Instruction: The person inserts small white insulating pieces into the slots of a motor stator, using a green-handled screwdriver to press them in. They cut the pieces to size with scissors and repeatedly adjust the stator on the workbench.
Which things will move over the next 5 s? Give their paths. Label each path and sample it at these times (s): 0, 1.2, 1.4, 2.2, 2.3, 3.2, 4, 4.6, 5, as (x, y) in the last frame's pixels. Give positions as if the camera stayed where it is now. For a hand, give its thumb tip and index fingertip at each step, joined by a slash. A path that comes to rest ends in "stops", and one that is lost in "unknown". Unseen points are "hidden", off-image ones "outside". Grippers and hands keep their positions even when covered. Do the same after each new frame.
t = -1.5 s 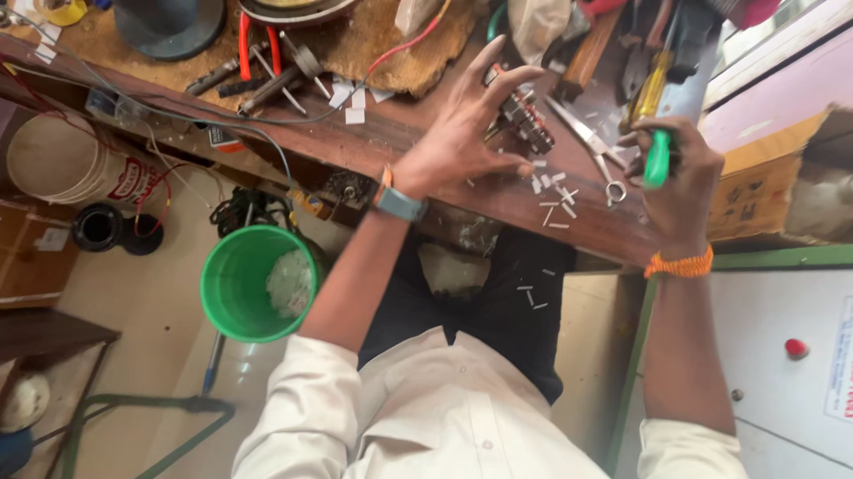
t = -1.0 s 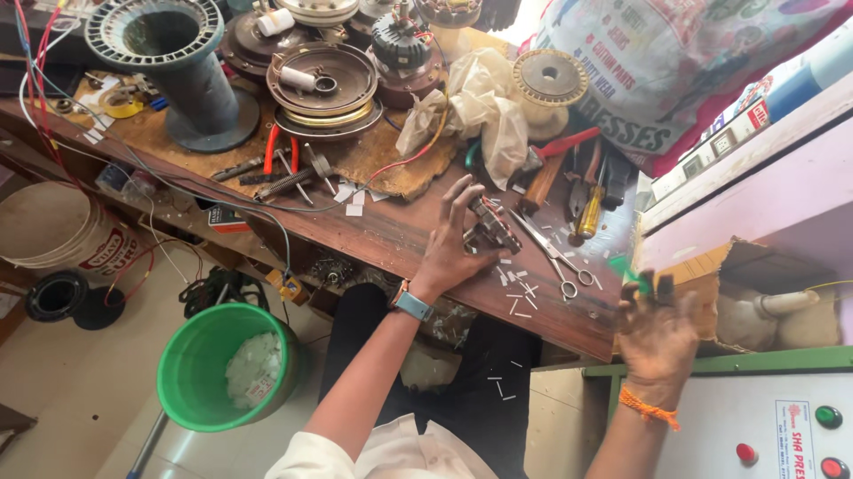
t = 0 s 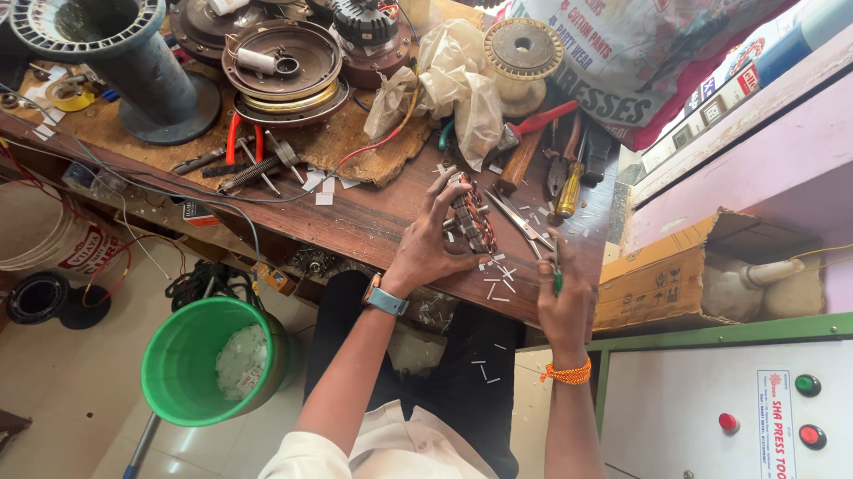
motor stator with copper windings and shaft: (472, 220) (472, 216) (473, 219) (470, 219) (470, 216) (468, 228) (449, 206) (477, 206) (459, 203)
green-handled screwdriver: (557, 275) (529, 287) (539, 281) (504, 283) (494, 283) (525, 183) stops
left hand: (491, 262)/(471, 180) (485, 260)/(465, 197) (485, 260)/(463, 194) (481, 255)/(463, 192) (479, 252)/(463, 189) (465, 227)/(483, 186) (453, 225)/(455, 179) (472, 221)/(490, 192) (468, 220)/(484, 185)
right hand: (541, 261)/(550, 232) (500, 272)/(497, 246) (504, 269)/(493, 240) (486, 259)/(482, 232) (483, 258)/(485, 232) (533, 233)/(526, 221) (463, 257)/(464, 217) (503, 233)/(491, 219) (499, 240)/(476, 215)

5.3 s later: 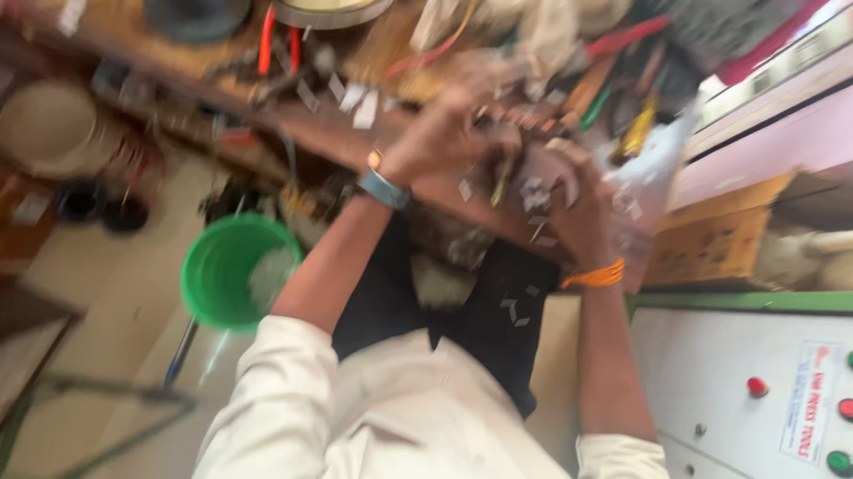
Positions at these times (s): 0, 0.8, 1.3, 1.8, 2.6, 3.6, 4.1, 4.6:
motor stator with copper windings and shaft: (522, 120) (509, 128) (487, 186) stops
steel scissors: (604, 156) (604, 156) (579, 181) (622, 302) (501, 312) (572, 265) (523, 292) (539, 284)
small white insulating piece: (364, 118) (378, 164) (367, 195) (426, 261) (496, 288) (485, 308) (487, 335) (492, 328)
left hand: (529, 133)/(542, 58) (391, 187)/(371, 152) (376, 192)/(370, 178) (414, 254)/(424, 248) (493, 275)/(495, 277) (486, 302)/(494, 249) (484, 333)/(496, 308) (492, 315)/(498, 307)
right hand: (558, 179)/(552, 145) (550, 181)/(541, 147) (598, 223)/(615, 201) (614, 318)/(655, 271) (488, 385)/(481, 349) (508, 304)/(518, 280) (495, 333)/(499, 314) (489, 314)/(506, 301)

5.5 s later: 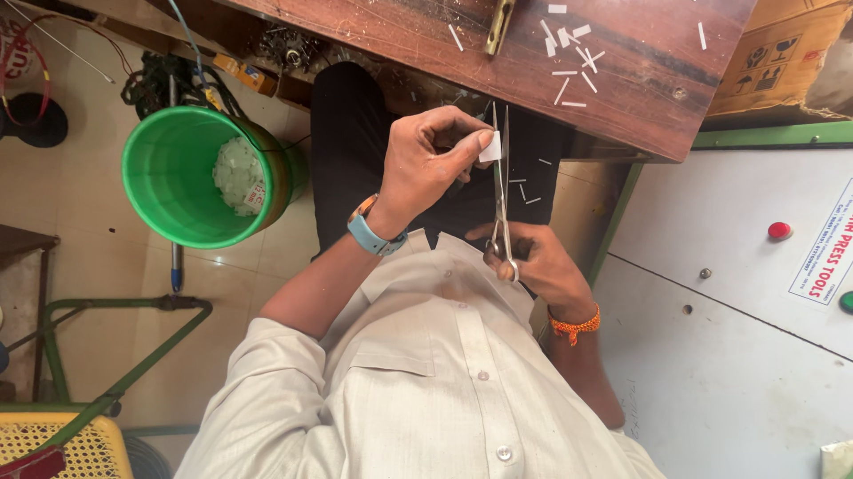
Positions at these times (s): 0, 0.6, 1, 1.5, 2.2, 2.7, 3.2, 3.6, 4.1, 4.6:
steel scissors: (501, 202) (500, 198) (608, 163) (492, 193) (557, 174) (657, 6) outside stops
small white insulating piece: (490, 146) (484, 140) (501, 135) (486, 136) (445, 114) (439, 147) (460, 151) (467, 176) (462, 182) (434, 159)
left hand: (487, 134)/(491, 134) (480, 126)/(482, 133) (478, 139)/(480, 142) (476, 130)/(484, 124) (437, 111)/(442, 106) (438, 146)/(452, 124) (455, 152)/(453, 152) (461, 173)/(464, 174) (457, 177)/(460, 178) (428, 160)/(427, 157)
right hand: (488, 277)/(474, 241) (488, 264)/(485, 250) (547, 235)/(527, 189) (467, 273)/(464, 229) (527, 227)/(526, 202) (664, 70)/(680, 47) (461, 161)/(466, 144) (471, 181)/(479, 172) (472, 193)/(483, 182) (443, 162)/(443, 156)

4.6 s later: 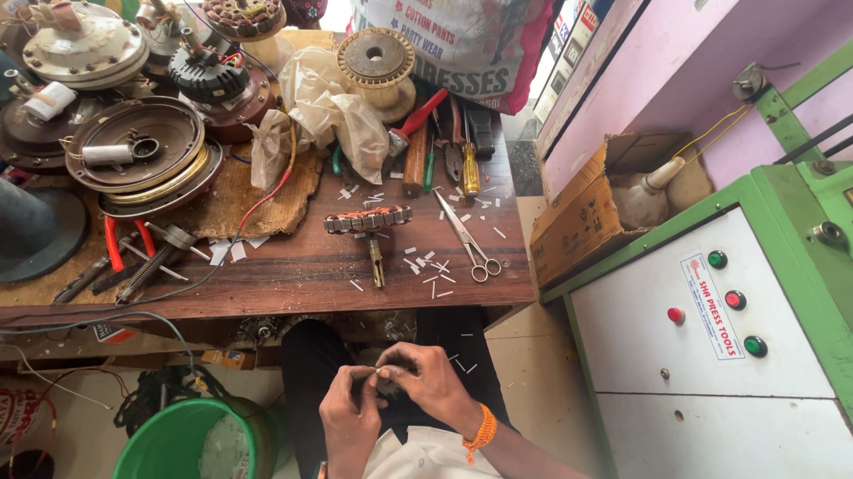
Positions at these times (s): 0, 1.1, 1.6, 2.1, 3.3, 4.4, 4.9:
small white insulating piece: (377, 373) (392, 342) (393, 339) (395, 339) (412, 375) (410, 240) (394, 226)
left hand: (374, 375)/(373, 373) (388, 346)/(389, 343) (391, 340)/(392, 342) (392, 343)/(387, 343) (412, 387)/(405, 373) (395, 243)/(384, 193) (381, 224)/(378, 185)
right hand: (383, 371)/(382, 367) (400, 349)/(398, 339) (399, 347)/(401, 334) (399, 338)/(400, 331) (419, 373)/(420, 376) (418, 239)/(420, 235) (395, 226)/(401, 222)

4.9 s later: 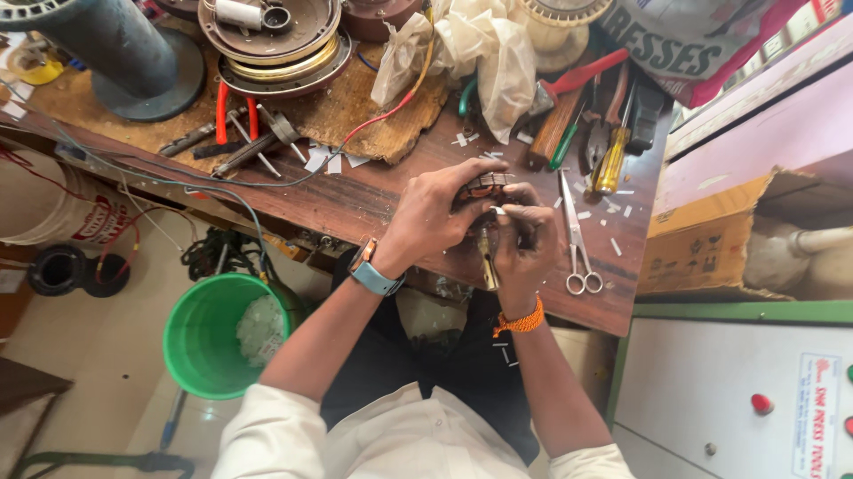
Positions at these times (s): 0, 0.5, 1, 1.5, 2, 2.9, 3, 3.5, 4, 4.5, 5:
motor stator with copper windings and shaft: (481, 189) (481, 191) (482, 201) (484, 214) (486, 207) (501, 204) (505, 203) (475, 214) (454, 214) (467, 210) (467, 209)
small white insulating piece: (498, 210) (509, 204) (497, 202) (504, 209) (496, 209) (504, 210) (508, 209) (532, 136) (494, 139) (503, 140) (520, 178)
left hand: (487, 206)/(504, 161) (481, 195)/(488, 158) (488, 211)/(499, 174) (494, 210)/(509, 165) (495, 214)/(503, 184) (503, 218)/(496, 200) (502, 216)/(495, 200) (483, 224)/(503, 168) (437, 224)/(450, 207) (474, 241)/(489, 237) (477, 220)/(476, 178)
right hand: (500, 210)/(509, 208) (513, 201)/(522, 200) (512, 206)/(505, 202) (516, 214)/(515, 201) (510, 216)/(509, 206) (522, 224)/(513, 214) (525, 220)/(518, 213) (530, 137)/(521, 111) (495, 139)/(487, 128) (501, 140)/(497, 133) (523, 177)/(526, 176)

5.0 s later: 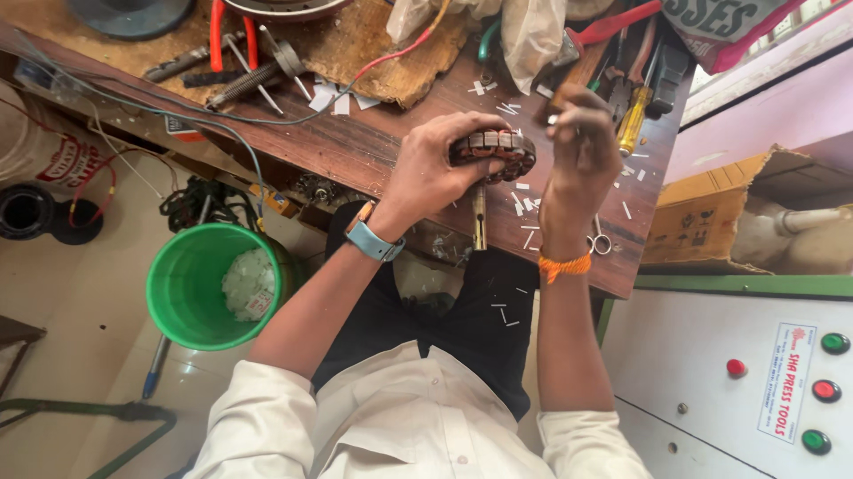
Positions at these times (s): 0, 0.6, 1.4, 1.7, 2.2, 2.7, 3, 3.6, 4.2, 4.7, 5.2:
motor stator with copper windings and shaft: (492, 152) (498, 150) (495, 150) (489, 156) (508, 143) (514, 139) (514, 140) (478, 145) (458, 136) (460, 145) (488, 142)
small white insulating piece: (553, 120) (535, 155) (521, 149) (514, 160) (520, 146) (525, 141) (525, 142) (504, 65) (473, 59) (476, 70) (546, 133)
left hand: (501, 165)/(506, 118) (512, 168)/(515, 125) (509, 166)/(521, 125) (501, 162)/(516, 115) (511, 155)/(516, 124) (511, 155)/(516, 120) (512, 153)/(519, 120) (471, 155)/(473, 113) (445, 139)/(464, 116) (469, 143)/(480, 119) (482, 151)/(488, 116)
right hand: (557, 119)/(560, 118) (536, 154)/(550, 154) (529, 155)/(532, 141) (522, 164)/(531, 157) (536, 154)/(531, 146) (540, 150)/(536, 141) (541, 155)/(537, 147) (508, 67)/(515, 65) (483, 61)/(489, 53) (484, 71)/(490, 65) (543, 132)/(556, 129)

